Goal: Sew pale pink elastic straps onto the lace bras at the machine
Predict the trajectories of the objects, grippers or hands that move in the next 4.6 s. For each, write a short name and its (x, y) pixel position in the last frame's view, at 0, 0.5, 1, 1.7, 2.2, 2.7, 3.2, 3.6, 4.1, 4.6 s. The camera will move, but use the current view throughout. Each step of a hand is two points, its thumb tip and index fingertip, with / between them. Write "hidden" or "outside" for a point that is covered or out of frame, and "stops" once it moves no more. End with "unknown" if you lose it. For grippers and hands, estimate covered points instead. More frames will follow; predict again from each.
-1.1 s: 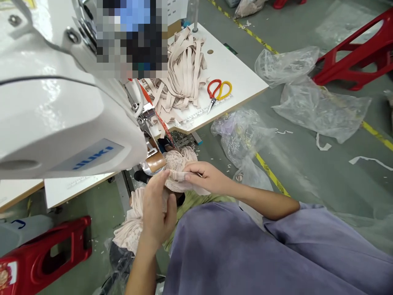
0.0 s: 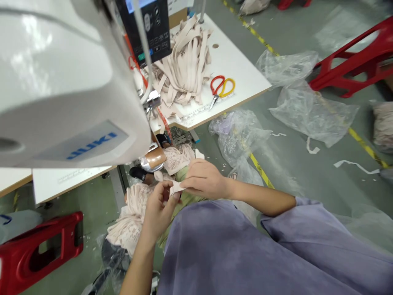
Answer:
red and yellow scissors: (220, 89) (215, 90) (228, 158) (184, 193) (187, 193) (185, 195) (206, 160) (207, 82) (209, 96) (209, 96)
pale pink lace bra: (176, 184) (168, 185) (160, 186) (162, 184) (162, 184) (162, 183) (162, 183) (159, 192) (156, 188) (158, 185)
left hand: (176, 196)/(179, 194) (163, 186)/(164, 191) (154, 190)/(160, 192) (160, 190)/(165, 192) (162, 191)/(167, 192) (165, 191)/(169, 192) (156, 190)/(162, 192) (148, 192)/(147, 189) (143, 186)/(144, 186) (145, 187)/(148, 184)
right hand: (181, 194)/(180, 194) (222, 94)/(211, 89) (224, 159)/(216, 147) (193, 203)/(174, 182) (182, 203)/(173, 180) (181, 204)/(171, 182) (202, 162)/(197, 150) (204, 100)/(204, 94) (191, 129)/(189, 133) unknown

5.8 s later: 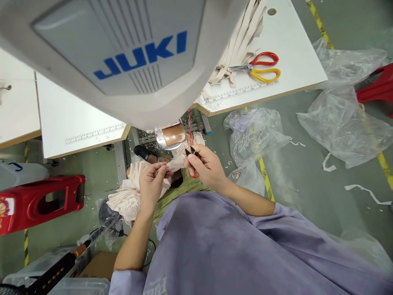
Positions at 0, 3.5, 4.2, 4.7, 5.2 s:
pale pink lace bra: (174, 165) (160, 151) (161, 151) (163, 148) (163, 148)
left hand: (166, 165)/(167, 164) (173, 158)/(162, 135) stops

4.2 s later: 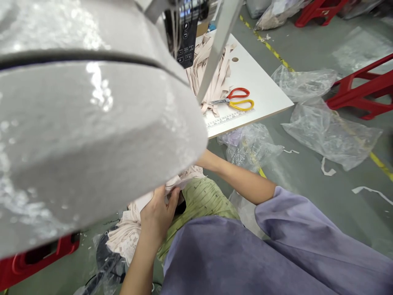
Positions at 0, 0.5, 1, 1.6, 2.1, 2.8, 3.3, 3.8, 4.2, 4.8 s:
pale pink lace bra: (161, 188) (163, 185) (162, 184) (173, 184) (180, 181) (164, 184) (165, 182) (163, 180) (201, 191) (202, 199)
left hand: (173, 190)/(159, 170) (173, 190)/(160, 170) (173, 189)/(161, 169) (173, 189)/(160, 170) (172, 189)/(159, 169) (167, 190)/(154, 173) (170, 190)/(157, 172) (178, 195)/(147, 177) unknown

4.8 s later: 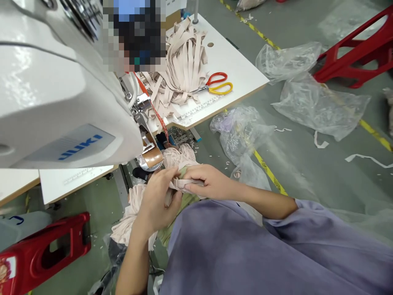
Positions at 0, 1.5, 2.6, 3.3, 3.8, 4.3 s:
pale pink lace bra: (181, 177) (165, 189) (197, 161) (132, 224) (118, 214) (118, 214)
pale pink lace bra: hidden hidden hidden (168, 170) (208, 212) (191, 181)
left hand: (177, 192)/(177, 173) (164, 180)/(163, 185) (158, 181)/(159, 172) (138, 250)/(144, 263) (181, 180)/(182, 187) (177, 175)/(183, 181)
right hand: (184, 185)/(187, 190) (178, 191)/(180, 194) (261, 126)/(250, 128) (174, 184)/(170, 166) (200, 222)/(215, 211) (167, 84)/(168, 82)

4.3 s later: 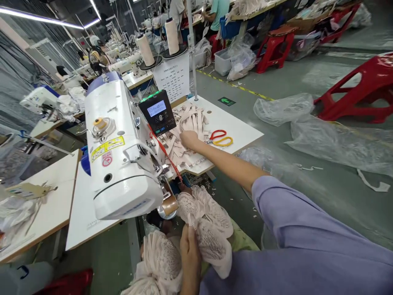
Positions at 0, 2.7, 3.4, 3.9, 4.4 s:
pale pink lace bra: (209, 234) (182, 225) (177, 222) (180, 217) (178, 222)
left hand: (194, 225)/(200, 233) (170, 215)/(173, 209) (166, 220)/(170, 213) (173, 217)/(174, 211) (167, 220)/(168, 209)
right hand: (181, 143)/(182, 141) (165, 187)/(163, 184) stops

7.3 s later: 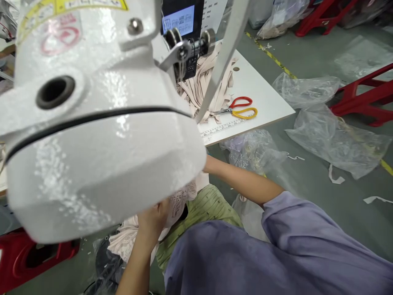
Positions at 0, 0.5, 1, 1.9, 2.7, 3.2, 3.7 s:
pale pink lace bra: (180, 201) (179, 205) (175, 194) (175, 196) (217, 223) (203, 195) (189, 185)
pale pink elastic strap: hidden hidden hidden hidden (185, 173) (212, 167) (232, 159)
left hand: (162, 189)/(165, 176) (164, 188)/(166, 176) (159, 188)/(158, 179) (158, 184)/(155, 180) (206, 219)/(209, 204) (190, 207)/(185, 211) (150, 189)/(146, 187)

